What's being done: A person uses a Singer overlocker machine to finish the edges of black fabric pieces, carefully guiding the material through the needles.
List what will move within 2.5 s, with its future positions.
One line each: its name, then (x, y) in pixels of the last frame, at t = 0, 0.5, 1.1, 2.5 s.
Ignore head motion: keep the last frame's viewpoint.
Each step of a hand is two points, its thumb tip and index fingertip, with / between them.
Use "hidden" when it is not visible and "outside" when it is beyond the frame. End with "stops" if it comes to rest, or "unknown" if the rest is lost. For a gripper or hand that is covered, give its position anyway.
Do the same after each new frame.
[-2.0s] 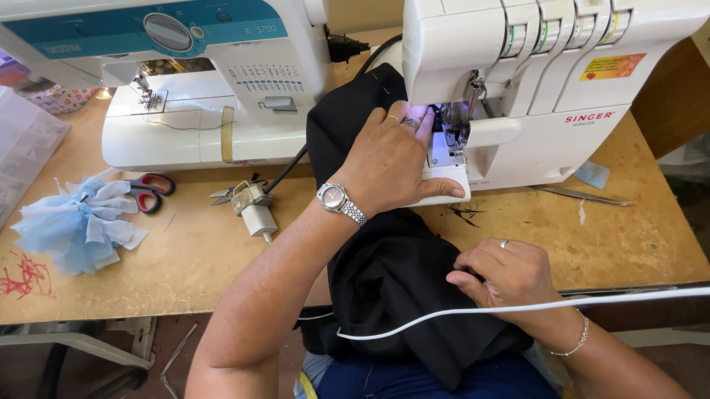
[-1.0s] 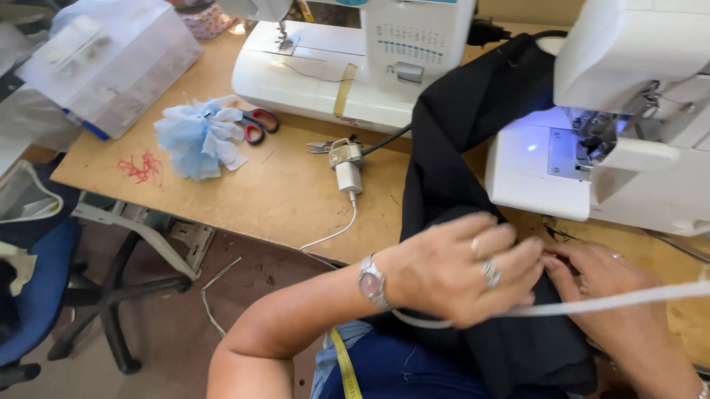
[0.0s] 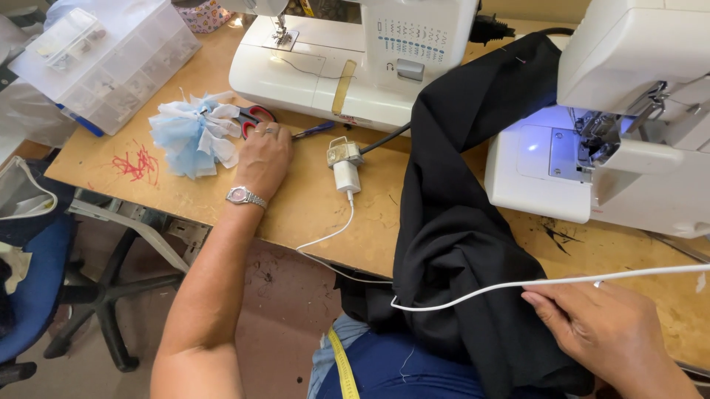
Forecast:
black fabric garment: (460, 227) (460, 227) (479, 240) (466, 270)
blue-handled thread snips: (309, 131) (422, 229) (609, 221) (609, 255)
left hand: (278, 140)/(282, 145) (394, 231)/(379, 233) (550, 125)/(514, 101) (508, 194)/(520, 193)
right hand: (531, 292)/(535, 291) (540, 287)/(556, 223) (601, 233)/(615, 210) (615, 266)/(623, 252)

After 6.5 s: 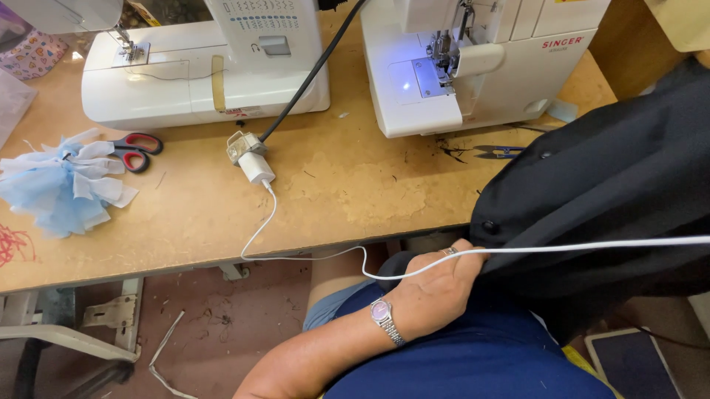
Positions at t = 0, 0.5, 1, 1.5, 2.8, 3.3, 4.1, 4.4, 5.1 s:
black fabric garment: (593, 205) (543, 233) (468, 285) (447, 274) (454, 261) (465, 245) (492, 208) (510, 206) (486, 233)
left hand: (459, 275)/(485, 260) (479, 346)/(478, 281) (324, 345)/(324, 359) (290, 337)/(308, 312) (376, 308)/(357, 312) (306, 313)/(294, 314) (412, 343)/(410, 327) (422, 312)/(424, 280) (389, 267)/(411, 234)

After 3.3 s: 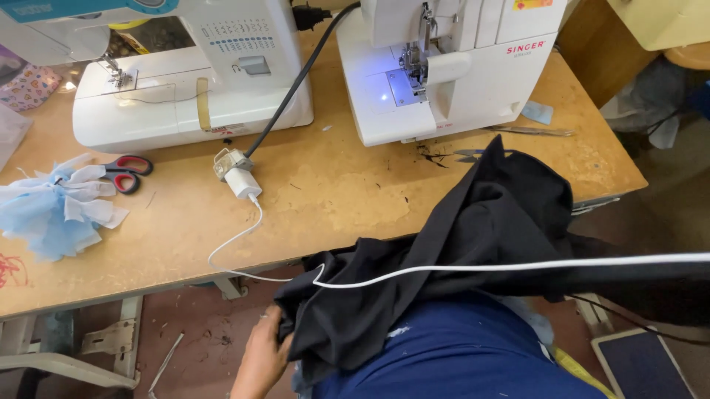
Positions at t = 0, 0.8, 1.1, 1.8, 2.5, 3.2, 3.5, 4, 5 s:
black fabric garment: (455, 249) (465, 208) (491, 207) (472, 235) (467, 223) (479, 189) (440, 191) (428, 188) (400, 218)
left hand: (299, 325)/(287, 327) (392, 347)/(390, 331) (408, 317)/(408, 284) (377, 274)/(397, 240) (414, 278)/(421, 270) (293, 189)/(306, 195) (396, 116)/(388, 120) (292, 64)/(288, 38) (360, 120)/(376, 134)

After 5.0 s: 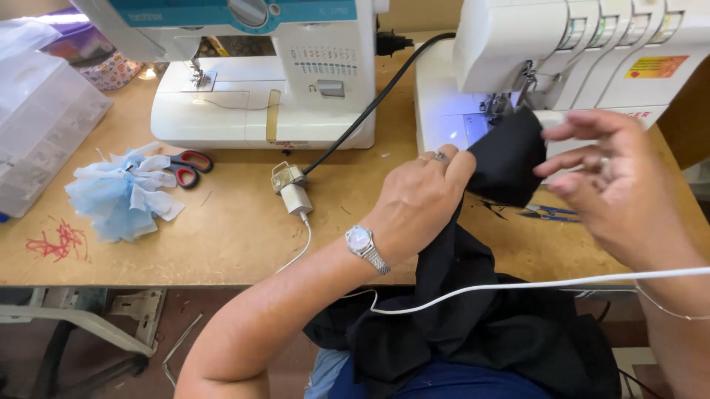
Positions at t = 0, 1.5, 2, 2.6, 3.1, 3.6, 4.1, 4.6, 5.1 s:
black fabric garment: (460, 277) (469, 254) (477, 261) (477, 262) (471, 267) (473, 265) (481, 276) (498, 270) (458, 260)
left hand: (433, 165)/(450, 185) (448, 137)/(436, 124) (462, 198)/(525, 160) (457, 191)/(453, 190) (454, 175)/(462, 200) (456, 175)/(480, 188) (501, 195)/(478, 175) (472, 193)/(471, 195) (454, 138)/(455, 132)
right hand: (552, 172)/(574, 122) (498, 184)/(525, 172) (521, 194)/(524, 191) (501, 186)/(516, 186) (522, 197)/(517, 207) (513, 190)/(526, 198) (516, 212)/(515, 188) (542, 207)/(560, 214) (491, 173)/(498, 169)

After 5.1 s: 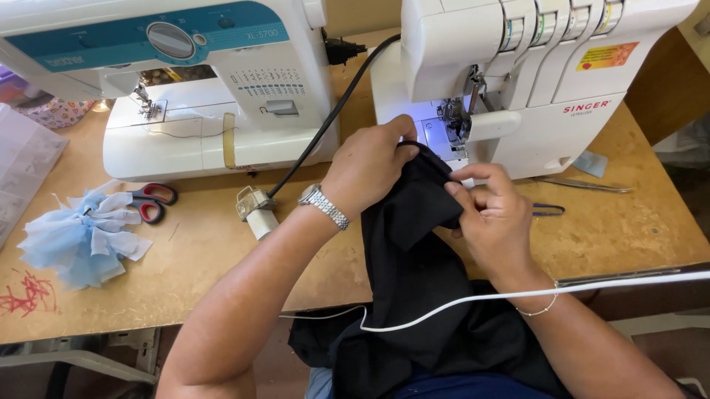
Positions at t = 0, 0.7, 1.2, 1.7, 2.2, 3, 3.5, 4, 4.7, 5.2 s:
black fabric garment: (427, 277) (431, 281) (428, 278) (428, 275) (431, 264) (428, 264) (432, 253) (437, 260) (447, 265) (452, 263)
left hand: (410, 150)/(411, 143) (454, 194)/(444, 162) (454, 203)/(455, 158) (471, 200)/(440, 162) (458, 220)/(446, 157) (421, 215)/(426, 127) (378, 119)/(356, 145) (386, 107)/(396, 111) (437, 135)/(423, 141) (449, 162)/(444, 160)
right hand: (451, 183)/(458, 179) (452, 184)/(447, 158) (460, 147)/(486, 136) (468, 138)/(485, 140) (467, 218)/(467, 168) (454, 208)/(461, 153) (441, 175)/(440, 168) (447, 155)/(440, 162) (478, 128)/(467, 127) (479, 142)/(470, 141)

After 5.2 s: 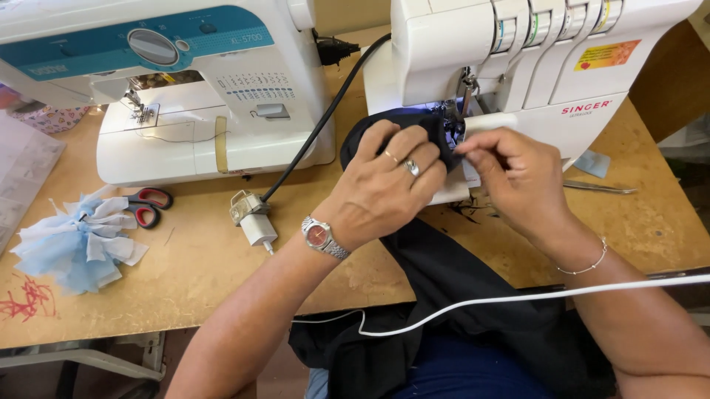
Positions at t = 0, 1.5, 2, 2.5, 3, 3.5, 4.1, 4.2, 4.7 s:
left hand: (438, 168)/(435, 166) (447, 245)/(442, 178) (446, 218)/(437, 163) (442, 204)/(438, 201) (416, 137)/(412, 141) (444, 178)/(436, 179) (441, 210)/(435, 203) (442, 214)/(443, 199) (447, 199)/(446, 186)
right hand: (472, 146)/(463, 145) (455, 203)/(454, 192) (454, 176)/(455, 175) (442, 157)/(441, 154) (457, 138)/(456, 146) (453, 169)/(448, 165) (460, 207)/(456, 202) (466, 207)/(460, 201) (471, 185)/(462, 180)

